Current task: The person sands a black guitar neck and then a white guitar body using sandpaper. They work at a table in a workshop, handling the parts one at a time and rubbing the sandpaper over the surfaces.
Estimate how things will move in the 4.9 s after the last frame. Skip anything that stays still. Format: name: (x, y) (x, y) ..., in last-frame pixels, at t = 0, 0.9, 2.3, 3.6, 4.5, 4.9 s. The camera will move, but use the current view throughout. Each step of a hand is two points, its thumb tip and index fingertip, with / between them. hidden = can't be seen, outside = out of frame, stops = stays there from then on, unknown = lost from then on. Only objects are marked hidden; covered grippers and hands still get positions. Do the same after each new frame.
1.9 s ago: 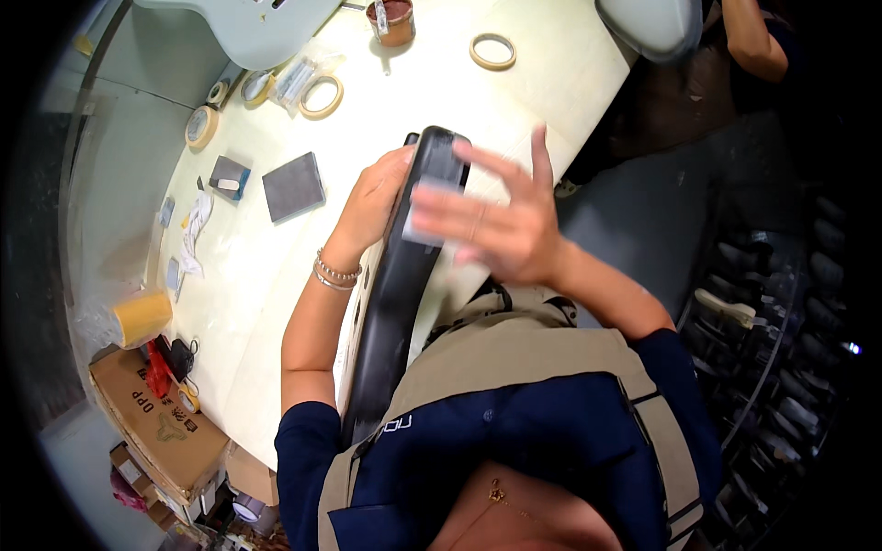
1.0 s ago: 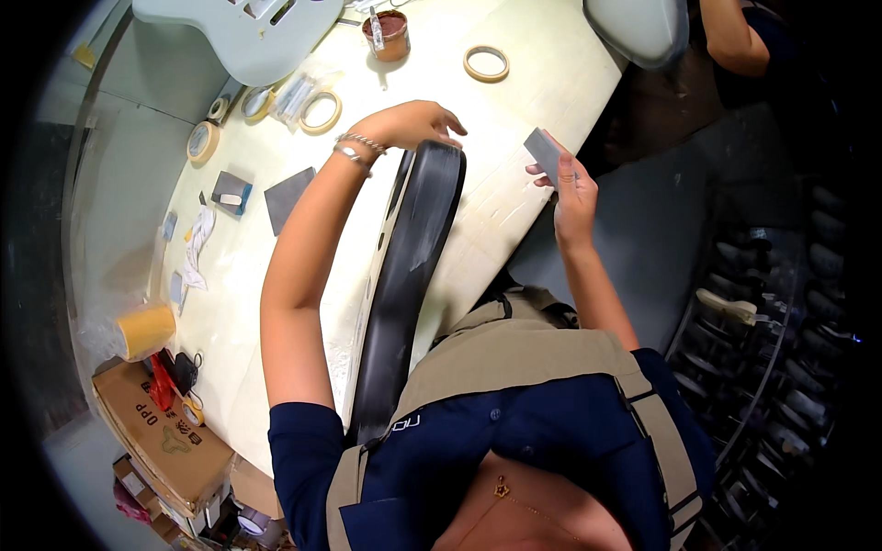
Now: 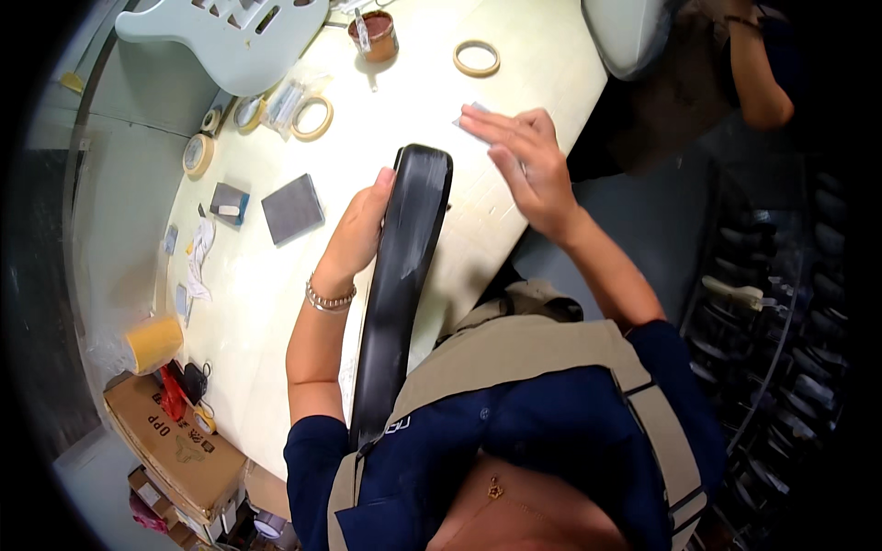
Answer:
black and silver guitar body: (395, 285) (391, 342) (262, 396) (302, 388) (352, 327) (386, 297)
small gray sandpaper piece: (473, 118) (498, 159) (517, 190) (364, 114) stops
left hand: (380, 158)/(436, 177) (435, 286)/(423, 280) (138, 258)/(187, 209) (229, 521)/(190, 429) (223, 382)/(253, 393) (277, 310)/(303, 327)
right hand: (484, 148)/(464, 122) (504, 164)/(489, 154) (528, 184)/(521, 176) (390, 135)/(385, 145) (403, 165)/(381, 197) (412, 183)/(417, 176)

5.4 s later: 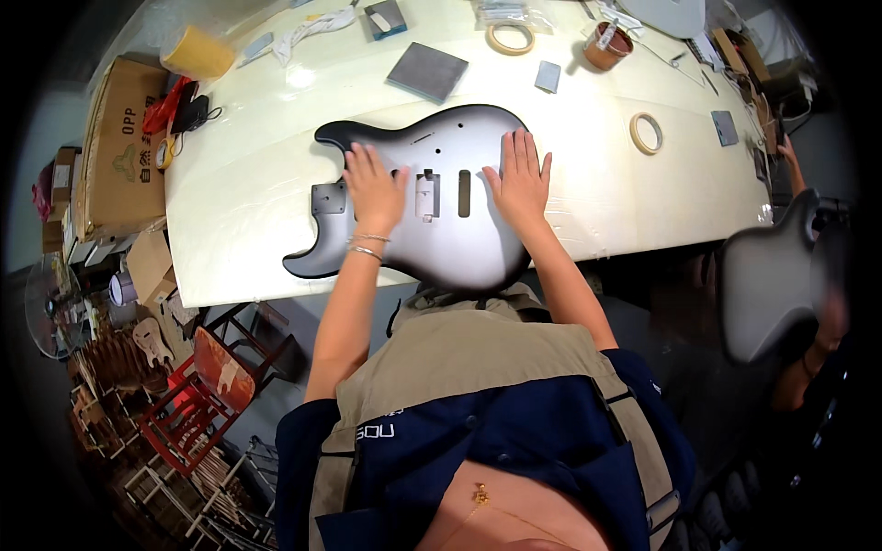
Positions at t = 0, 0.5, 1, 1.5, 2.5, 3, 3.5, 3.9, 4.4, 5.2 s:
large square gray sanding pad: (426, 72) (426, 72) (426, 72) (426, 72) (432, 72) (406, 44) (385, 166) (493, 216) (577, 327) (557, 272)
left hand: (405, 171)/(368, 149) (398, 143)/(380, 115) (367, 122)/(346, 108) (368, 93)/(345, 80) (421, 90)/(432, 51) (377, 51)/(365, 46) (355, 134)/(353, 136) (430, 158)/(427, 154) (526, 269)/(528, 255) (467, 209)/(449, 164)
right hand: (481, 172)/(506, 136) (472, 254)/(475, 209) (443, 166)/(462, 126) (442, 246)/(448, 200) (439, 227)/(450, 185) (460, 229)/(487, 193) (484, 219)/(498, 183) (477, 209)/(508, 178) (567, 276)/(539, 242) (519, 235)/(548, 205)

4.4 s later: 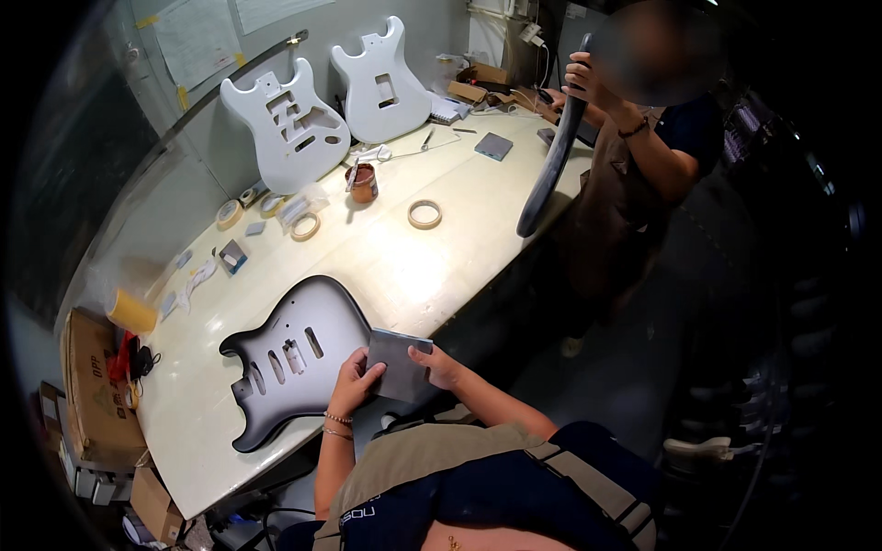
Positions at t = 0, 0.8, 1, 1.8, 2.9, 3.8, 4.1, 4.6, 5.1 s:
large square gray sanding pad: (398, 365) (371, 339) (353, 349) (304, 339) (308, 334) (231, 333) (256, 332) (217, 345) (263, 387)
left hand: (382, 365)/(380, 356) (341, 357)/(311, 333) (323, 385)/(293, 361) (289, 403)/(265, 395) (289, 403)/(265, 395) (288, 404)/(265, 397) (288, 402)/(267, 397) (282, 399)/(256, 393) (248, 425)/(231, 414)
right hand: (411, 348)/(389, 344) (372, 348)/(371, 314) (347, 364)/(341, 328) (324, 369)/(308, 333) (322, 357)/(315, 324) (249, 366)/(230, 338) (278, 355)/(260, 323) (242, 362)/(224, 337) (283, 416)/(259, 386)

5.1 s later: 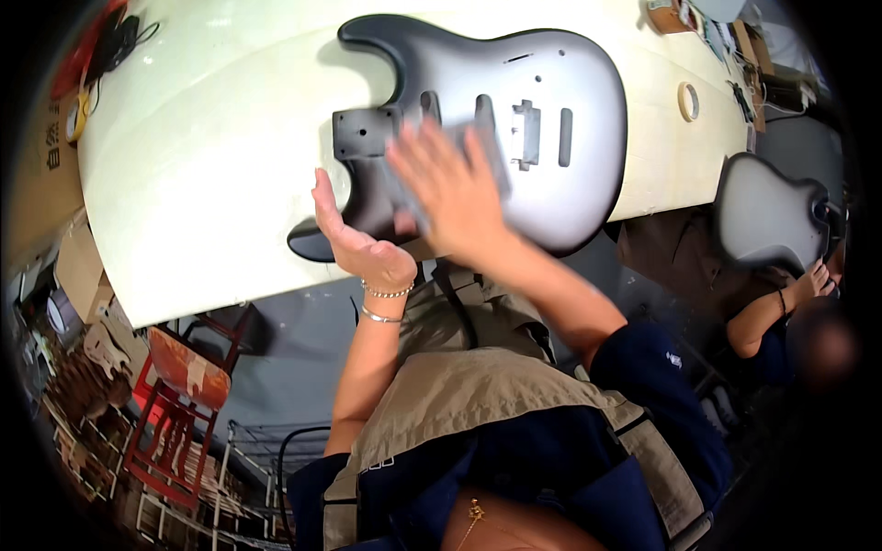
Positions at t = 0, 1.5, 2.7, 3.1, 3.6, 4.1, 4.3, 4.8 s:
black and silver guitar body: (489, 135) (503, 138) (507, 138) (510, 136) (503, 134) stops
large square gray sanding pad: (449, 171) (468, 72) (549, 60) (613, 141) (618, 167) (565, 225) (610, 109) (561, 200)
left hand: (383, 244)/(313, 186) (397, 179)/(361, 153) (397, 182)/(359, 156) (397, 180)/(356, 154) (395, 183)/(352, 158) (395, 180)/(350, 153) (397, 173)/(355, 142) (407, 177)/(365, 148)
right hand: (404, 203)/(395, 138) (426, 89)/(443, 32) (509, 73)/(521, 24) (572, 147)/(592, 101) (578, 157)/(612, 127) (515, 253)/(538, 196) (571, 103)/(594, 63) (502, 204)/(539, 155)

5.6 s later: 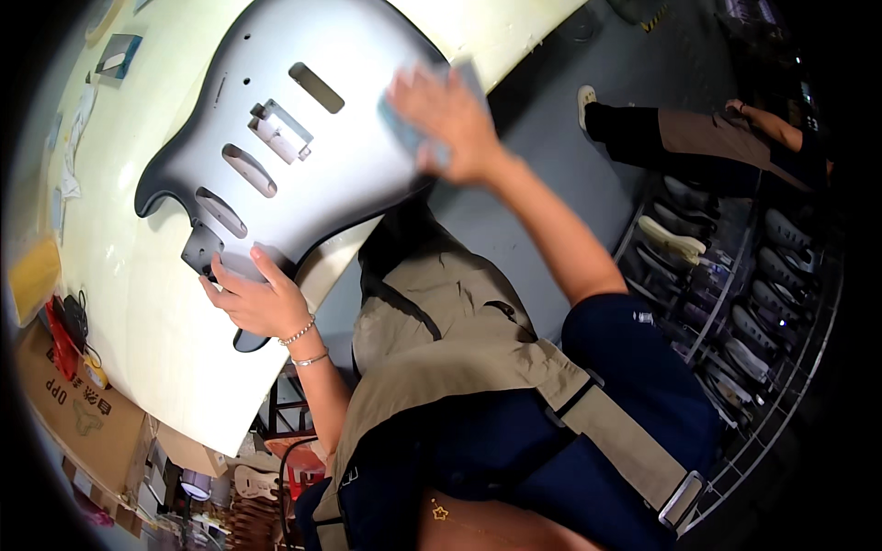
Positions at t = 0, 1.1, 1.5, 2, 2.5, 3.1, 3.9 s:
black and silver guitar body: (278, 142) (297, 138) (297, 138) (315, 136) (302, 137) (288, 151) (284, 151)
large square gray sanding pad: (434, 113) (414, 119) (300, 208) (231, 191) (238, 247) (286, 274) (367, 150)
left hand: (254, 247)/(212, 258) (258, 299)/(240, 289) (258, 308)/(250, 295) (257, 308)/(249, 293) (253, 333)/(232, 320) (269, 371)/(248, 346) (258, 354)/(239, 340)
right hand: (402, 190)/(383, 131) (372, 175)/(356, 106) (288, 244)/(238, 201) (252, 254)/(201, 219) (267, 293)/(210, 265) (308, 309)/(254, 287) (330, 188)/(305, 130)

